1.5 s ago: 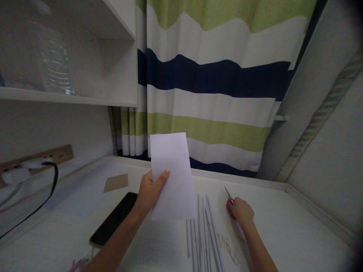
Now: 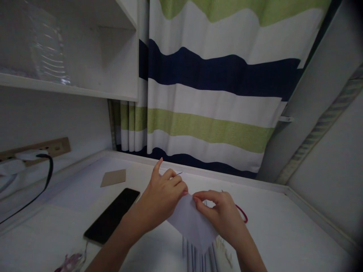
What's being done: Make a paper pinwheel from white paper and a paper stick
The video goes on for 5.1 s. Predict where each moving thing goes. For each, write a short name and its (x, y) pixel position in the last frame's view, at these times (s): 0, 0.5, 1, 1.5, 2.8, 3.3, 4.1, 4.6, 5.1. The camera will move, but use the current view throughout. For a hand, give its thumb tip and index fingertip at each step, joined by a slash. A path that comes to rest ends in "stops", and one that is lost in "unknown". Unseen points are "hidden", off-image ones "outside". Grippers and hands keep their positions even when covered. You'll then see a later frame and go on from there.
white paper sheet: (192, 221) (174, 203) (178, 194) (192, 210) (211, 214) (216, 211) (217, 175) (202, 180) (198, 187)
left hand: (185, 191)/(184, 194) (166, 182)/(168, 185) (163, 174)/(162, 177) (190, 194)/(194, 197) (187, 195)/(189, 197) (178, 185)/(179, 186) (194, 200)/(199, 190) (188, 185)/(193, 187) (188, 185)/(186, 189)
right hand: (196, 200)/(190, 206) (200, 201)/(194, 209) (229, 185)/(225, 179) (201, 197)/(197, 201) (224, 198)/(221, 201) (235, 200)/(232, 199) (247, 177)/(247, 178) (227, 180)/(226, 178) (213, 187)/(215, 173)

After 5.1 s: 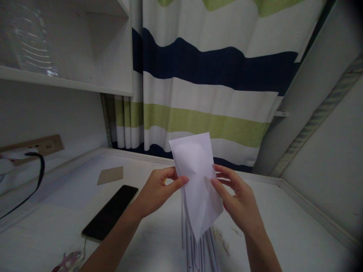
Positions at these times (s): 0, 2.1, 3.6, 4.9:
white paper sheet: (197, 181) (187, 189) (197, 225) (180, 218)
left hand: (187, 179)/(185, 184) (184, 198)/(195, 188) (190, 196)/(189, 199) (176, 191)/(171, 196)
right hand: (212, 181)/(214, 167) (198, 183)/(196, 171) (199, 197)/(197, 200) (205, 202)/(200, 206)

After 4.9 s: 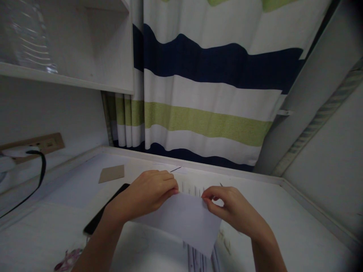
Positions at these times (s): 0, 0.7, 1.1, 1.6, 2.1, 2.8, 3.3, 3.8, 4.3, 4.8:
white paper sheet: (181, 218) (186, 208) (190, 212) (191, 216) (184, 200) (194, 205) (196, 211) (197, 210) (204, 206) (209, 204)
left hand: (177, 190)/(173, 195) (182, 189)/(181, 193) (188, 193)/(185, 197) (186, 192)/(187, 195) (179, 181)/(178, 185) (192, 187)/(191, 191) (191, 192)/(190, 197) (192, 199)/(188, 202) (187, 194)/(184, 200) (177, 187)/(177, 192)
right hand: (207, 202)/(202, 206) (210, 192)/(204, 186) (201, 195)/(196, 196) (198, 196)/(195, 197) (208, 191)/(204, 192) (199, 189)/(197, 194) (199, 193)/(199, 199) (202, 199)/(201, 206) (215, 200)/(212, 204) (228, 199)/(223, 202)

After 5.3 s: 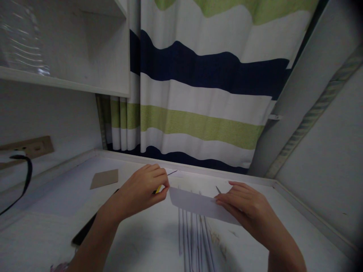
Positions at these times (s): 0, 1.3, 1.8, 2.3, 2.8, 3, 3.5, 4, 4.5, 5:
white paper sheet: (201, 206) (179, 208) (180, 208) (182, 208) (170, 218) (170, 225) (178, 241) (180, 247) (179, 250) (182, 250)
left hand: (165, 189)/(166, 191) (180, 177)/(168, 190) (177, 174)/(172, 189) (172, 176)/(179, 179) (165, 175)/(160, 186) (173, 184)/(169, 191) (183, 202)/(181, 205) (186, 209)/(182, 213) (182, 212)/(182, 219) (187, 211)/(184, 221)
right hand: (221, 203)/(216, 205) (176, 242)/(184, 177) (190, 216)/(186, 177) (193, 212)/(195, 174) (204, 184)/(210, 162) (198, 188)/(191, 168) (192, 200)/(186, 203) (193, 209)/(189, 211) (190, 215)/(186, 216) (193, 212)/(193, 223)

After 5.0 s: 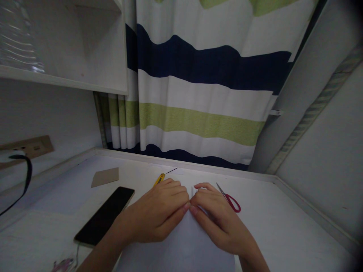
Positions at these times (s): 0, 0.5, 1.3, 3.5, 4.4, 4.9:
white paper sheet: (183, 246) (184, 244) (131, 245) (152, 259) (151, 251) (149, 255)
left hand: (187, 207)/(184, 217) (187, 201)/(185, 212) (146, 192)/(141, 204) (149, 228)/(149, 210) (147, 248)/(148, 226) (145, 251)/(145, 228)
right hand: (193, 209)/(193, 219) (192, 203)/(193, 215) (188, 200)/(182, 182) (157, 219)/(159, 209) (155, 230)/(156, 216) unknown

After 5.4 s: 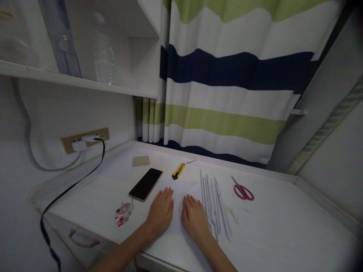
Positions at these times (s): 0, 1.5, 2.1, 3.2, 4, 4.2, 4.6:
white paper sheet: (177, 209) (177, 206) (181, 208) (187, 201) (193, 202) stops
left hand: (173, 201)/(174, 193) (174, 215)/(173, 201) (174, 216)/(173, 201) (163, 209)/(170, 198) (172, 223)/(171, 199) (172, 220)/(171, 198) (189, 198)/(186, 181)
right hand: (182, 207)/(182, 198) (182, 211)/(183, 198) (191, 209)/(191, 195) (188, 228)/(183, 220) unknown

